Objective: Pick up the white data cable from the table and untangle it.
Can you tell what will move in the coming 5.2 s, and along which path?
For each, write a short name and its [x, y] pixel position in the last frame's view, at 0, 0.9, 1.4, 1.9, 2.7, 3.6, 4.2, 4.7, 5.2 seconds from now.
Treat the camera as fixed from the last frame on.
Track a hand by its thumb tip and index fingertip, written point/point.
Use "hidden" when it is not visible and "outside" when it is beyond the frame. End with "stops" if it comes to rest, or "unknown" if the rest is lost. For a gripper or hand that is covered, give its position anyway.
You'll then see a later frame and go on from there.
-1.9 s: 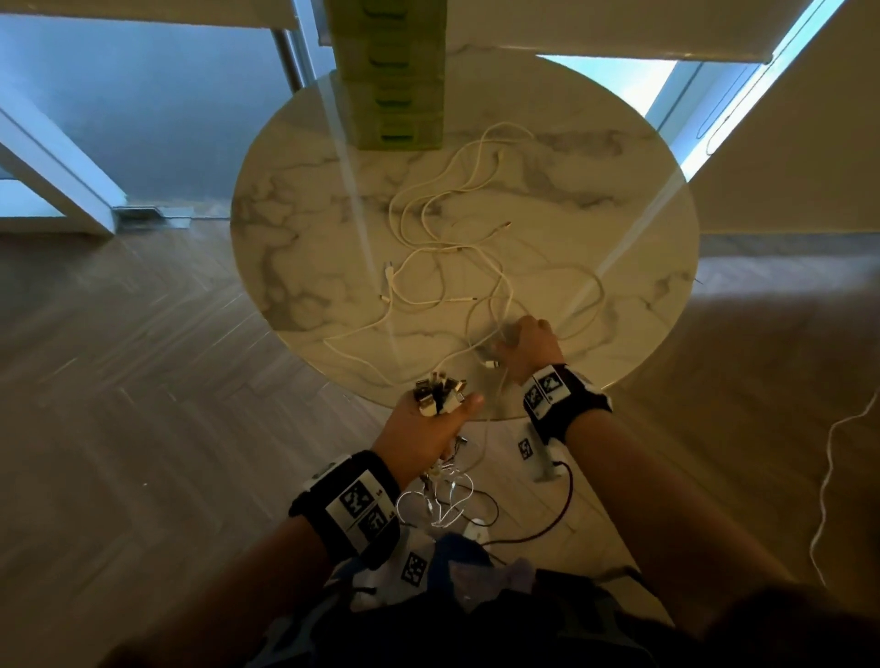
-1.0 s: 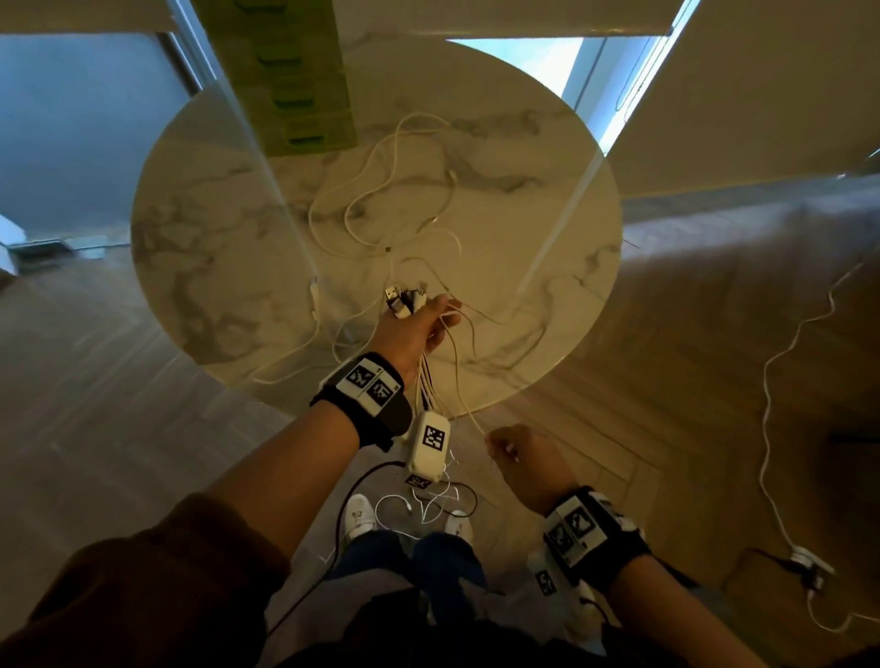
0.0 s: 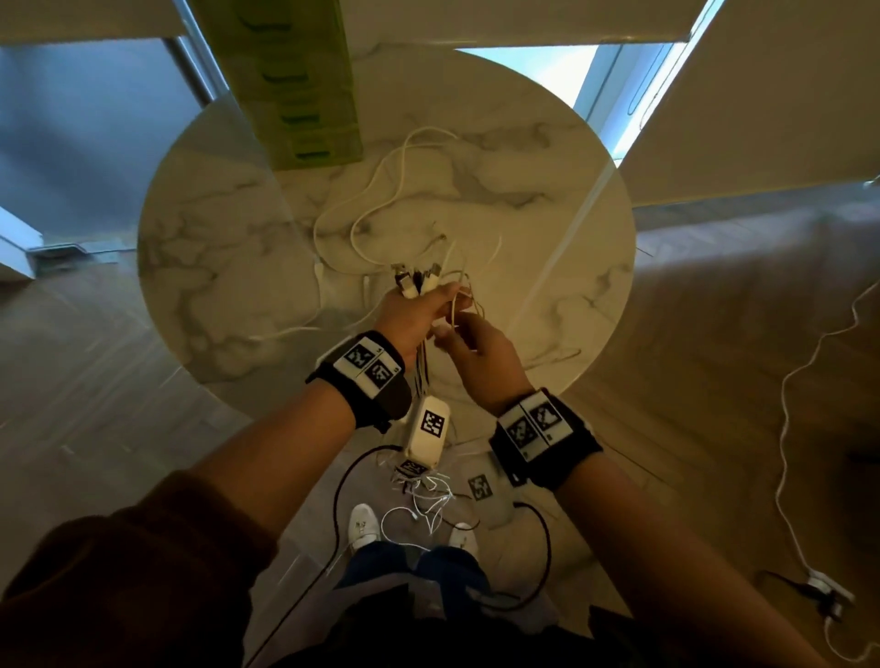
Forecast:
bundle of black and white cables: [417, 289] [413, 283] [421, 315] [390, 428] [460, 622] [306, 473] [152, 449] [133, 365] [249, 387]
greyish-white data cable: [470, 296] [471, 336] [512, 370] [538, 398] [533, 402] [494, 436] [412, 383] [397, 371] [465, 402]
white data cable: [319, 310] [319, 310] [319, 310] [319, 310] [319, 310] [319, 310] [318, 291] [322, 276] [327, 309]
left hand: [453, 282]/[456, 285] [450, 278]/[453, 283] [457, 311]/[457, 317] [443, 429]/[417, 443] [457, 502]/[441, 461] [346, 463]/[367, 506] [194, 424]/[205, 461] [198, 350]/[186, 365] [308, 377]/[307, 397]
right hand: [442, 326]/[440, 322] [482, 369]/[464, 381] [510, 453]/[497, 463] [517, 498]/[499, 469] [417, 518]/[393, 488] [323, 532]/[303, 502] [238, 297]/[284, 325] [278, 318]/[279, 324] [309, 437]/[302, 436]

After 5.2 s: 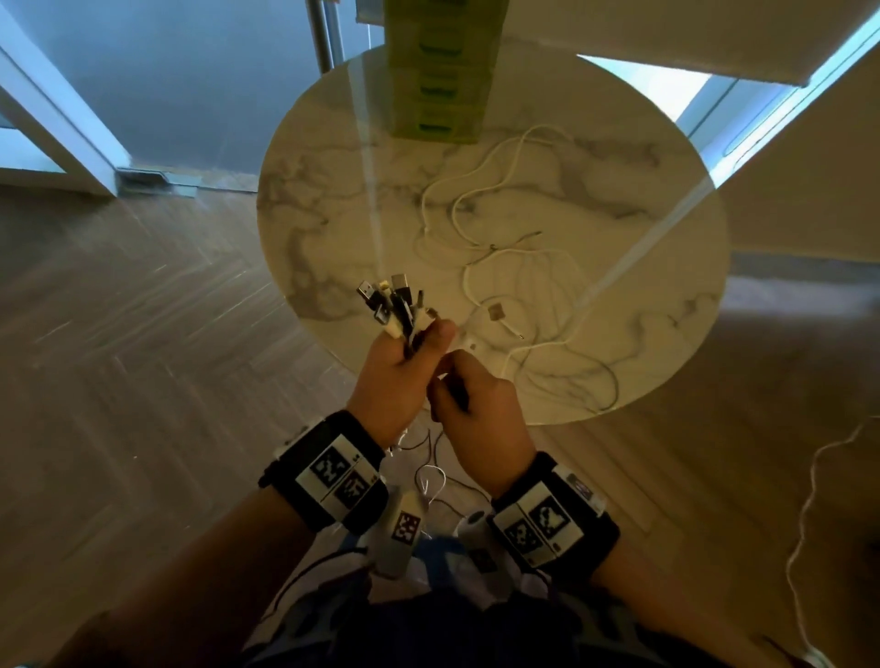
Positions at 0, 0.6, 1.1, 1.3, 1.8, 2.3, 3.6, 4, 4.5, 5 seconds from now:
bundle of black and white cables: [400, 317] [482, 366] [517, 358] [506, 343] [544, 377] [449, 378] [443, 402] [536, 421] [558, 433] [497, 436]
greyish-white data cable: [605, 372] [652, 391] [683, 376] [682, 375] [681, 373] [660, 385] hidden hidden hidden hidden
white data cable: [536, 252] [590, 278] [585, 275] [585, 269] [533, 315] [537, 340] [502, 448] hidden hidden hidden
left hand: [454, 320]/[449, 339] [528, 365]/[497, 398] [557, 356]/[551, 398] [547, 335]/[557, 360] [587, 383]/[590, 410] [483, 371]/[507, 377] [477, 395]/[486, 422] [560, 454]/[571, 448] [580, 447]/[588, 438] [534, 418]/[540, 440]
right hand: [433, 378]/[425, 375] [564, 371]/[561, 400] [565, 356]/[570, 352] [591, 337]/[584, 333] [585, 361]/[556, 367] [557, 364]/[543, 370] [553, 461]/[541, 446] [509, 419]/[516, 364] [569, 454]/[557, 381] [504, 498]/[481, 479]

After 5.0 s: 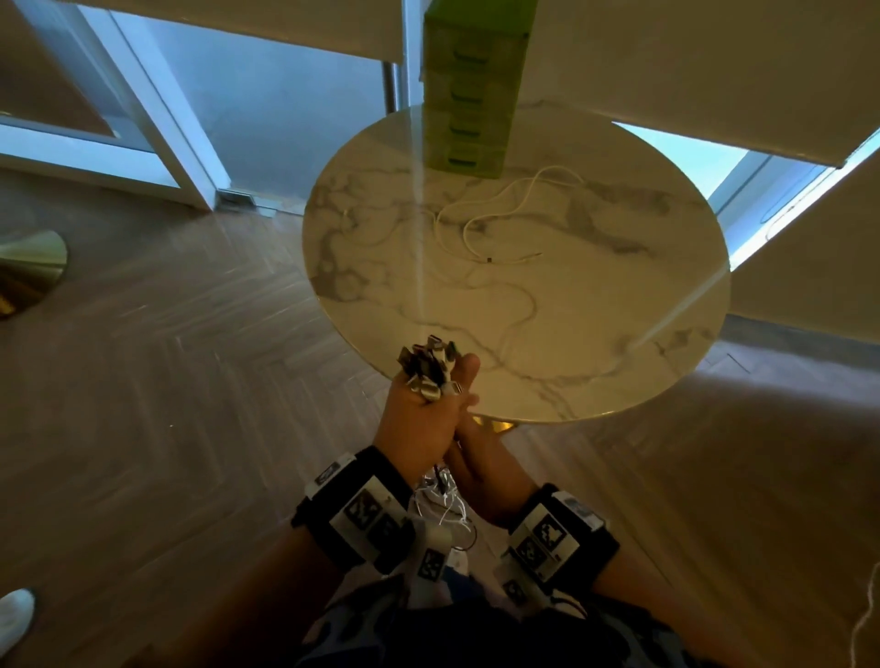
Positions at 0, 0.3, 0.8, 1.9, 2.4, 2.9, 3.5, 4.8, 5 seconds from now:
bundle of black and white cables: [432, 375] [408, 351] [342, 281] [369, 201] [341, 254] [386, 318] [390, 340] [489, 273] [499, 230]
thin grey-white cable: [512, 285] [512, 285] [512, 285] [418, 272] [460, 377] [470, 326] hidden hidden hidden
left hand: [466, 366]/[465, 382] [443, 323]/[431, 357] [370, 280]/[368, 296] [419, 202]/[411, 216] [397, 247]/[389, 261] [439, 341]/[404, 349] [435, 236]/[419, 251] [460, 275]/[456, 273] [441, 248]/[439, 233]
right hand: [429, 429]/[413, 410] [451, 481]/[443, 455] [368, 240]/[366, 225] [415, 270]/[401, 255] [449, 432]/[445, 413] [494, 306]/[517, 256] [383, 425]/[385, 424] [466, 456]/[465, 460] [465, 426]/[460, 442]

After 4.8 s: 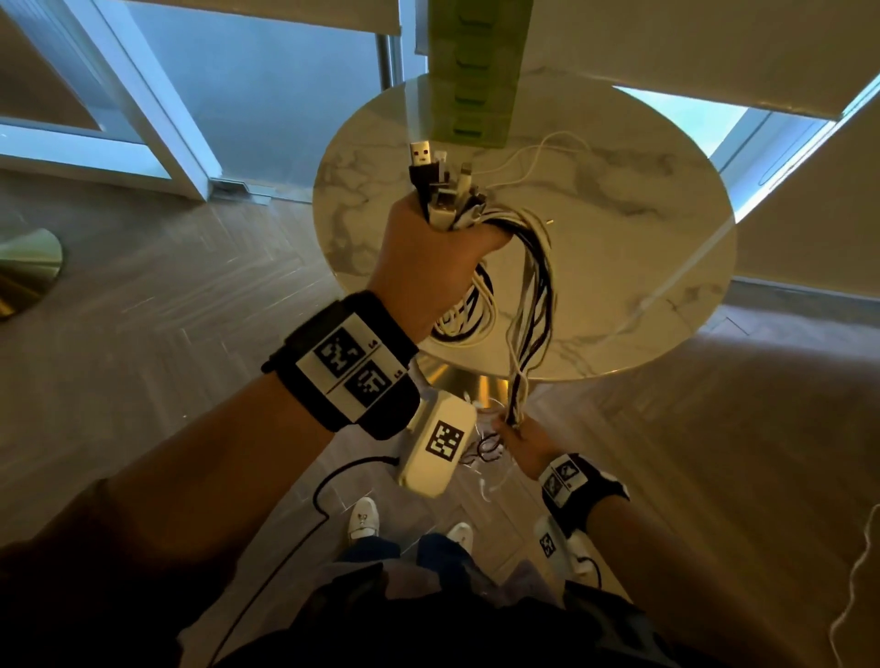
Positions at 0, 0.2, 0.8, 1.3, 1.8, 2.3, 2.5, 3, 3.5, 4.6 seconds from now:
bundle of black and white cables: [516, 231] [529, 184] [453, 297] [484, 333] [513, 277] [450, 210] [440, 191] [452, 167] [517, 182] [489, 318]
white data cable: [536, 157] [536, 157] [536, 157] [536, 157] [536, 157] [536, 157] [536, 157] [524, 175] [461, 171] [472, 229]
left hand: [503, 224]/[497, 223] [488, 196]/[486, 180] [500, 312]/[469, 322] [501, 356]/[519, 345] [545, 303]/[538, 306] [481, 228]/[457, 238] [460, 198]/[448, 213] [466, 185]/[459, 184] [533, 182]/[543, 199] [524, 333]/[533, 335]
right hand: [493, 416]/[491, 421] [493, 386]/[488, 402] [527, 366]/[531, 343] [489, 323]/[484, 276] [498, 343]/[486, 338] [540, 263]/[533, 268] [525, 232]/[523, 249] [528, 228]/[530, 238] [531, 198]/[527, 195] [496, 276]/[467, 269]

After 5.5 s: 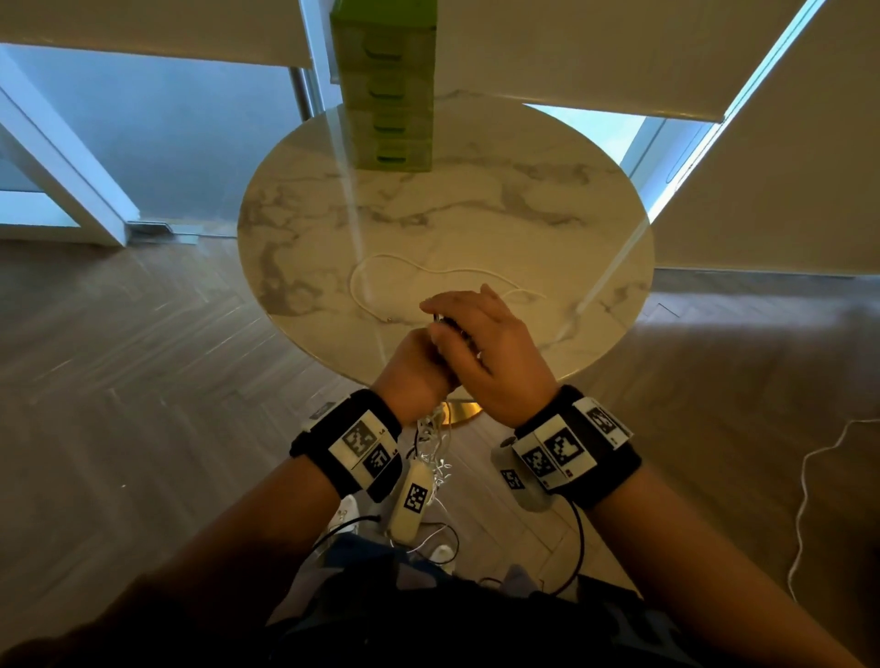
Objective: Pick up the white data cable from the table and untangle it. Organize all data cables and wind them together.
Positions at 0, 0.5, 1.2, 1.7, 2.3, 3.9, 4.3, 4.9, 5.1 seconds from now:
bundle of black and white cables: [443, 331] [437, 384] [387, 384] [442, 426] [451, 307] [407, 430] [425, 434] [418, 395] [410, 372]
white data cable: [433, 271] [429, 273] [466, 356] [437, 322] hidden hidden hidden hidden hidden
left hand: [468, 359]/[478, 356] [469, 406]/[478, 387] [419, 273]/[387, 295] [430, 432]/[430, 419] [429, 304]/[412, 322] [433, 338]/[425, 311] [441, 376]/[438, 351] [462, 352]/[448, 360] [443, 313]/[424, 321]
right hand: [437, 325]/[423, 301] [427, 371]/[410, 332] [401, 475]/[401, 476] [430, 428]/[414, 425] [437, 428]/[436, 442] [380, 336]/[379, 312] [415, 327]/[401, 307] [402, 429]/[407, 374] [417, 402]/[415, 400]

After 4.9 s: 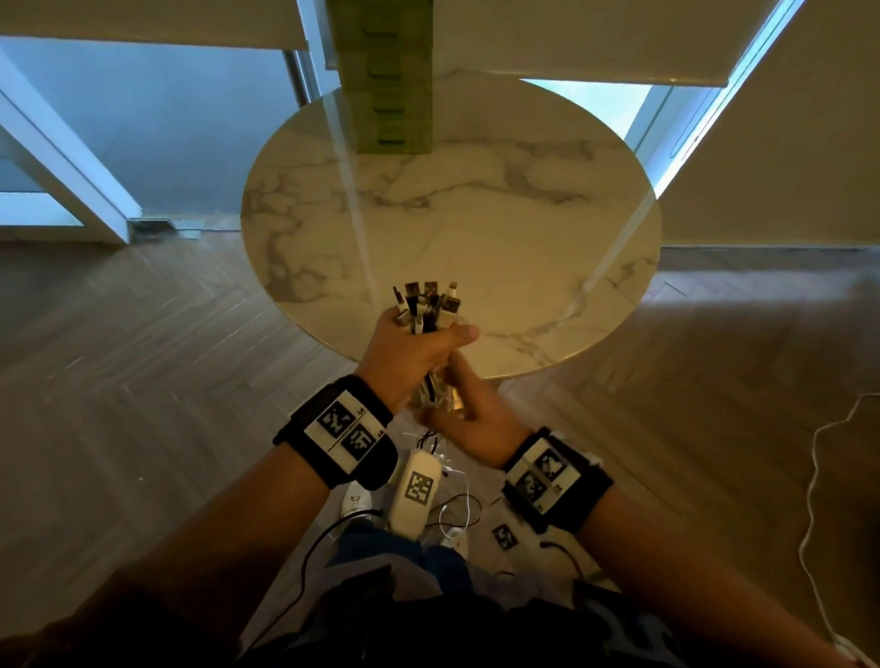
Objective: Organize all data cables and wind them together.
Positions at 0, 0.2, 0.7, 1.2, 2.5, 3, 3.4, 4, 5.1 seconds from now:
bundle of black and white cables: [429, 372] [420, 350] [476, 363] [487, 333] [449, 246] [363, 198] [385, 224] [427, 196] [464, 249]
left hand: [472, 328]/[458, 335] [452, 289]/[432, 297] [528, 388]/[509, 334] [486, 341]/[499, 346] [464, 197]/[481, 114] [318, 169]/[318, 134] [356, 247]/[382, 227] [395, 205]/[368, 153] [441, 283]/[405, 210]
right hand: [414, 406]/[417, 353] [428, 379]/[426, 378] [464, 381]/[445, 372] [497, 348]/[491, 323] [453, 210]/[439, 205] [428, 212]/[415, 207] [410, 189]/[394, 197] [489, 181]/[477, 188] [513, 216]/[498, 228]

